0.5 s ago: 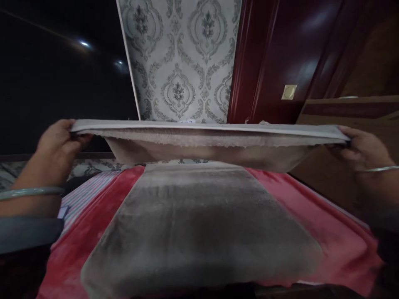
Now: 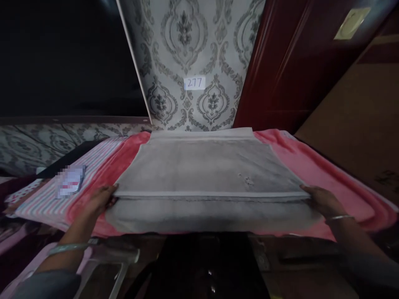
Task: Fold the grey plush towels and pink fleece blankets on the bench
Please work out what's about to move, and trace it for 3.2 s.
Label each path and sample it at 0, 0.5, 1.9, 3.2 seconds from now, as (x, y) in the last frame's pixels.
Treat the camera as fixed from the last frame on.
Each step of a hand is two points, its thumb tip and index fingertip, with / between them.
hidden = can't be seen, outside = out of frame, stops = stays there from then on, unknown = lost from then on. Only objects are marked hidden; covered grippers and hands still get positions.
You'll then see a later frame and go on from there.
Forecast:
right hand: (298, 174)/(304, 189) (306, 186)/(307, 186) (241, 196)/(232, 191) (256, 168)/(255, 158)

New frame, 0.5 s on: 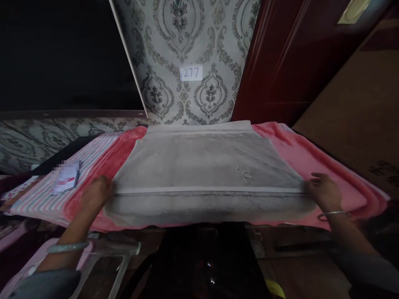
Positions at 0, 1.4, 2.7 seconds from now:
left hand: (115, 180)/(112, 184) (166, 191)/(173, 192) (209, 163)/(211, 155)
right hand: (302, 177)/(303, 177) (239, 189)/(229, 184) (253, 160)/(253, 150)

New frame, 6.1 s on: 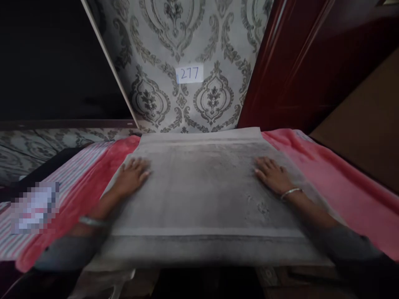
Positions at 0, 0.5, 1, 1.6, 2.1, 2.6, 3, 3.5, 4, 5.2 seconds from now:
grey plush towel with embroidery: (203, 187) (203, 187) (209, 197) (209, 200) (206, 198) stops
left hand: (148, 176)/(148, 166) (98, 221)/(102, 206) (181, 234)/(185, 224) (175, 236)/(178, 236) (159, 218)/(157, 200) (153, 199)/(152, 185) (179, 201)/(177, 185) (192, 183)/(190, 171) (141, 170)/(135, 164) (113, 186)/(112, 190)
right hand: (256, 170)/(255, 161) (318, 213)/(316, 198) (230, 232)/(223, 220) (235, 239)/(229, 236) (266, 217)/(266, 200) (259, 201)/(259, 187) (228, 199)/(228, 184) (202, 186)/(203, 172) (208, 182)/(207, 171) unknown

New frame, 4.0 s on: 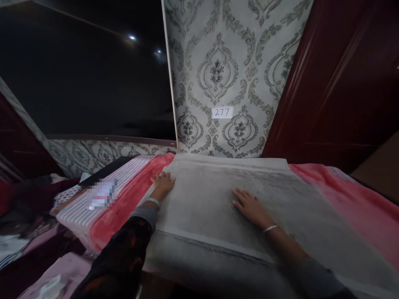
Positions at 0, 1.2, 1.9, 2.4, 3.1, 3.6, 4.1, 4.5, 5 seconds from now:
grey plush towel with embroidery: (234, 208) (233, 208) (228, 212) (232, 216) (262, 210) (261, 212) (258, 211) (262, 213) (266, 214)
left hand: (177, 178)/(172, 173) (155, 187)/(153, 190) (148, 200)/(142, 202) (147, 206)/(140, 208) (224, 194)/(222, 195) (192, 196)/(194, 193) (189, 201)/(193, 195) (197, 206)/(199, 198) (202, 210)/(204, 201)

